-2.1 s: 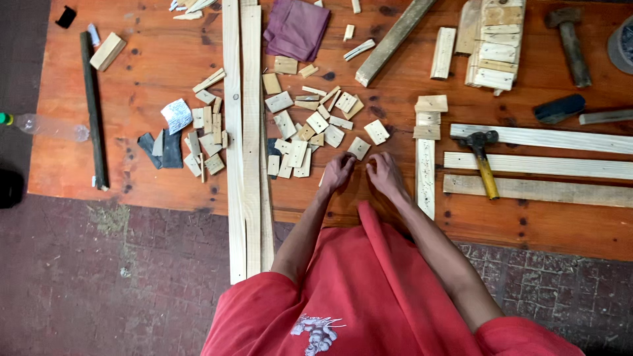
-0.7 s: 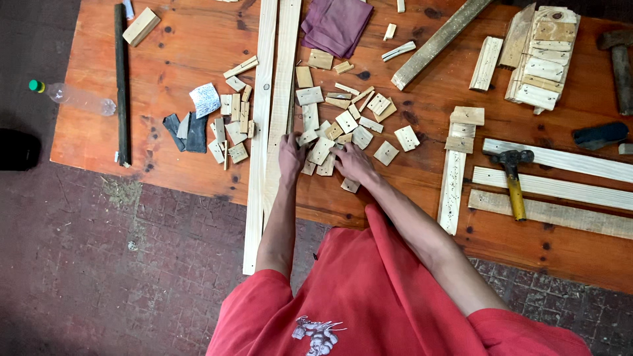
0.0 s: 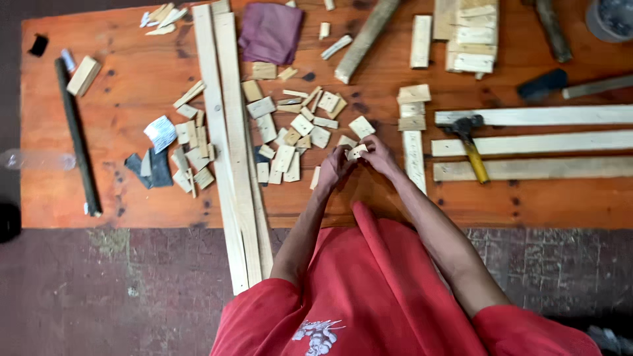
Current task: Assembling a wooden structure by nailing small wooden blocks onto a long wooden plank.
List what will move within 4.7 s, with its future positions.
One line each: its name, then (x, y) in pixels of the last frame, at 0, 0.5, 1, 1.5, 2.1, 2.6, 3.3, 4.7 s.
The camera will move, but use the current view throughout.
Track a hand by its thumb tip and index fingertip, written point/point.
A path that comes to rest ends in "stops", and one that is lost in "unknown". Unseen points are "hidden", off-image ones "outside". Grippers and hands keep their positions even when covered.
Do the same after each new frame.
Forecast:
small pale wooden block with holes: (357, 151) (412, 150) (422, 139) stops
left hand: (357, 160)/(351, 149) (416, 162)/(403, 151) (419, 143)/(415, 141) (412, 139)/(407, 144) (410, 137)/(406, 140) (411, 139)/(406, 143) (407, 141)/(402, 148) (409, 140)/(402, 143)
right hand: (360, 152)/(360, 142) (412, 153)/(414, 142) (422, 143)/(418, 138) (428, 146)/(431, 135) (427, 144)/(429, 137) (427, 147)/(428, 141) (424, 151)/(427, 144) (428, 146)/(431, 141)

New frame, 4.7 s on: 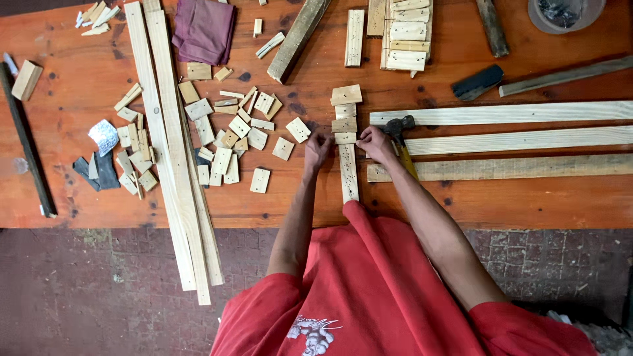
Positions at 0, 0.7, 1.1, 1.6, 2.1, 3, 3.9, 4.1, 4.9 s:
left hand: (334, 138)/(329, 141) (363, 144)/(361, 145) (379, 144)/(378, 144) (443, 132)/(440, 134) (519, 103)/(511, 104) (548, 60)/(540, 64) (548, 54)/(541, 60) (548, 54)/(542, 59) (556, 53)/(548, 59)
right hand: (357, 143)/(361, 138) (378, 142)/(380, 141) (396, 145)/(397, 144) (453, 133)/(453, 132) (534, 102)/(532, 102) (581, 20)/(576, 21) (576, 23)/(575, 21) (579, 20)/(576, 21) (606, 7)/outside

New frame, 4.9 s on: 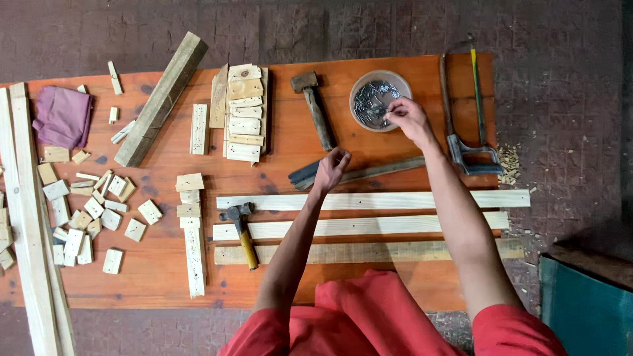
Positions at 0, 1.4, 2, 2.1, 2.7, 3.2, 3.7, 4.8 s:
small metal nail: (386, 117) (254, 217) (169, 236) (169, 233) (175, 227) stops
left hand: (349, 156)/(348, 159) (247, 222)/(250, 218) (168, 235)/(169, 231) (169, 233)/(168, 231) (175, 229)/(176, 226) stops
right hand: (388, 117)/(388, 111) (263, 218)/(265, 212) (237, 236)/(248, 231) (238, 239)/(250, 230) (237, 237)/(250, 229) (236, 237)/(249, 229) (235, 237)/(249, 229) (242, 235)/(250, 227)

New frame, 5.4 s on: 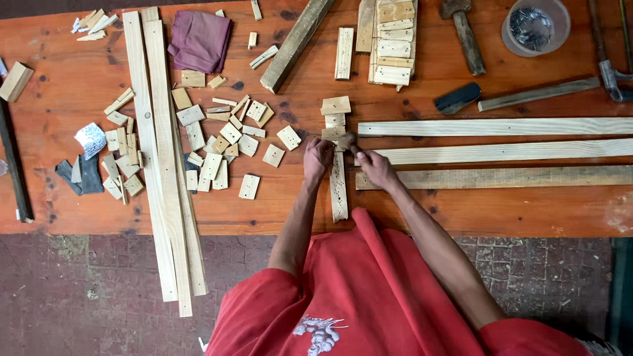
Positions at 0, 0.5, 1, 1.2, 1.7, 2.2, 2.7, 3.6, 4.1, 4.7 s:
yellow-handled hammer: (355, 151) (347, 152) (346, 152) (347, 151) (352, 151) (348, 150) (352, 149) (353, 151) (350, 153) (367, 164)
right hand: (360, 153)/(361, 162) (351, 156)/(353, 162) (350, 157)/(354, 163) (351, 157)/(355, 164) (356, 155)/(355, 165) (349, 153)/(353, 161) (354, 154)/(354, 163) (353, 157)/(354, 165) (350, 156)/(353, 164) (368, 166)/(368, 176)

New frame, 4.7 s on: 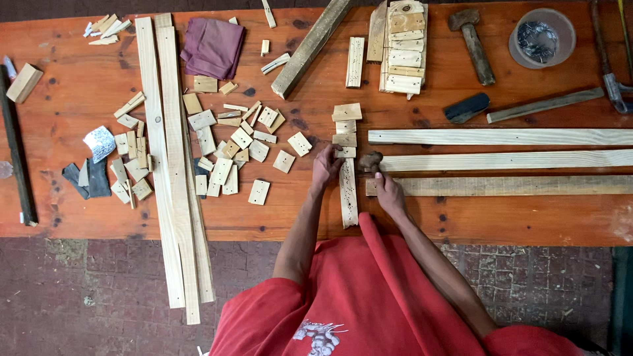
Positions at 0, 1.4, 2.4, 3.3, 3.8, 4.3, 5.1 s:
yellow-handled hammer: (376, 171) (412, 154) (407, 160) stops
left hand: (343, 159)/(341, 149) (350, 162)/(347, 156) (348, 170)/(349, 166) (254, 175)/(257, 173) (226, 174)/(229, 170) (199, 186)/(196, 177) (211, 192)/(197, 175)
right hand: (377, 174)/(377, 183) (408, 165)/(416, 155) (382, 177)/(387, 169) (266, 176)/(269, 171) (233, 176)/(236, 173) (213, 186)/(204, 179) (217, 181)/(200, 171)

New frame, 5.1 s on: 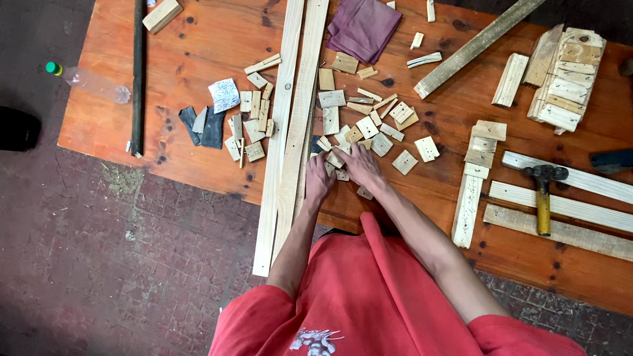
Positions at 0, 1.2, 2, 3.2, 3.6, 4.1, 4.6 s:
small pale wooden block with holes: (335, 160) (370, 164) (445, 183) (472, 188) (472, 192) (471, 188) (473, 185)
left hand: (335, 173)/(329, 153) (371, 173)/(371, 154) (441, 192)/(442, 176) (471, 195)/(469, 179) (469, 198)/(466, 184) (467, 194)/(462, 182) (481, 197)/(470, 192)
right hand: (347, 165)/(335, 150) (377, 165)/(381, 154) (452, 189)/(457, 176) (476, 195)/(480, 186) (475, 200)/(479, 190) (476, 193)/(479, 185) (475, 190)/(471, 185)

